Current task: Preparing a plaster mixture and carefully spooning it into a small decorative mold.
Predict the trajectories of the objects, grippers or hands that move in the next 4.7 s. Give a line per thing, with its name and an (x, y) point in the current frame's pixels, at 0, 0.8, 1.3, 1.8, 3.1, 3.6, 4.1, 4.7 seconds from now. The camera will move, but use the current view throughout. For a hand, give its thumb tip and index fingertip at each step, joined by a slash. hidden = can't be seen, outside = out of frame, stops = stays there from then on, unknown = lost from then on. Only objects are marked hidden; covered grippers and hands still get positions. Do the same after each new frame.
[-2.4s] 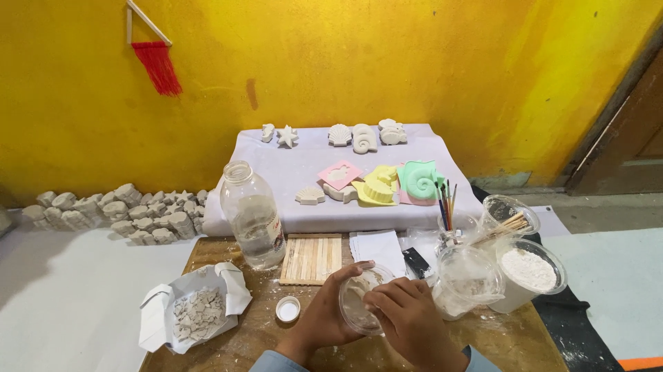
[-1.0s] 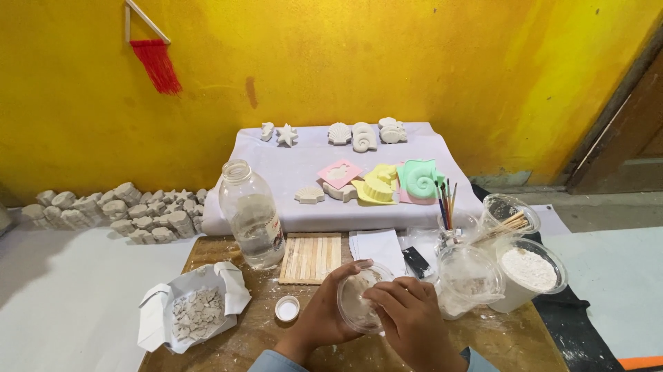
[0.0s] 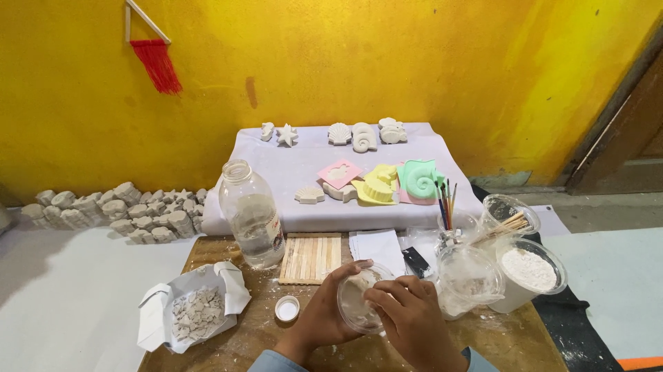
clear plastic cup of plaster mixture: (363, 297) (364, 298) (364, 297) (364, 297) (363, 298) (364, 297) (364, 297) (331, 264)
small plastic spoon: (368, 286) (369, 287) (369, 287) (372, 294) (370, 290) (370, 289) (371, 289) (319, 255)
left hand: (375, 332)/(361, 272) (373, 331)/(361, 272) (374, 331)/(360, 272) (373, 331)/(360, 271) (376, 331)/(361, 271) (374, 332)/(361, 273) (376, 332)/(363, 273) (343, 281)/(311, 237)
right hand: (372, 308)/(366, 297) (372, 306)/(368, 296) (370, 307)/(366, 296) (382, 300)/(380, 298) (373, 322)/(362, 312) (371, 319)/(364, 308) (370, 315)/(365, 304) (395, 308)/(407, 279)

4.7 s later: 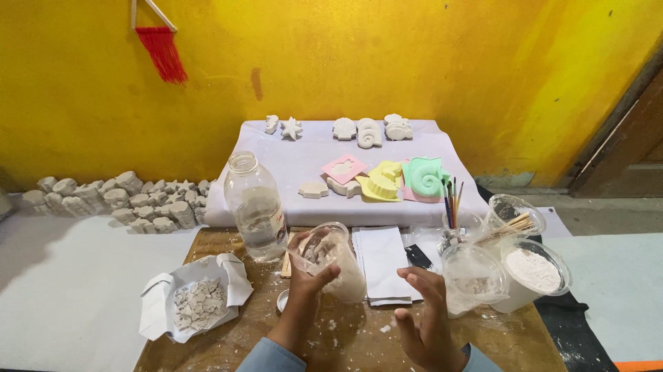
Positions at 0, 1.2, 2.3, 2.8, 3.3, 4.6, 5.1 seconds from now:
clear plastic cup of plaster mixture: (334, 260) (322, 259) (322, 260) (320, 260) (310, 260) stops
small plastic spoon: (322, 251) (317, 275) (317, 275) (318, 274) (312, 276) stops
yellow silicone scallop shell mold: (379, 185) (374, 181) (363, 178) (366, 186) (365, 338) (365, 269) (373, 285)
left hand: (345, 277)/(314, 232) (349, 274)/(301, 245) (353, 270)/(300, 247) (349, 269)/(297, 249) (339, 269)/(285, 253) (336, 270)/(276, 256) (334, 269)/(283, 256)
right hand: (398, 306)/(410, 277) (362, 196)/(373, 190) (381, 183)/(386, 176) (379, 195)/(382, 194) (388, 307)/(394, 306) (385, 281)/(389, 278) (397, 306)/(397, 285)

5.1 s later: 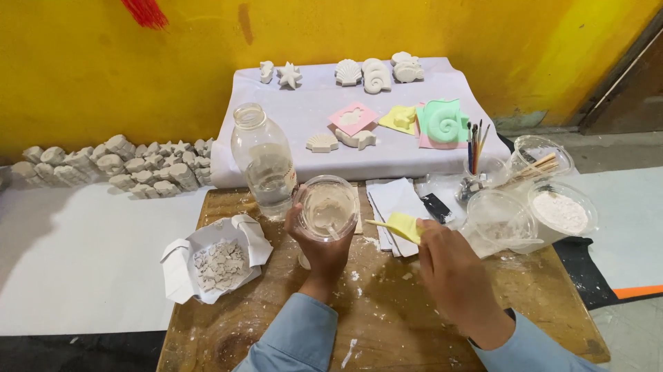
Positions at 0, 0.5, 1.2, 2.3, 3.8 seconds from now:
clear plastic cup of plaster mixture: (326, 210) (338, 213) (381, 230) (382, 222) (389, 233)
small plastic spoon: (330, 226) (339, 232) (388, 241) (390, 235) (395, 238)
yellow silicone scallop shell mold: (399, 227) (390, 298) stops
left hand: (353, 215)/(302, 205) (362, 219)/(316, 205) (397, 239)/(367, 228) (387, 230)/(375, 221) (401, 248)/(379, 226)
right hand: (419, 246)/(420, 226) (399, 259)/(400, 244) (384, 262)/(384, 255) (404, 232)/(393, 228) (400, 247)/(395, 242)

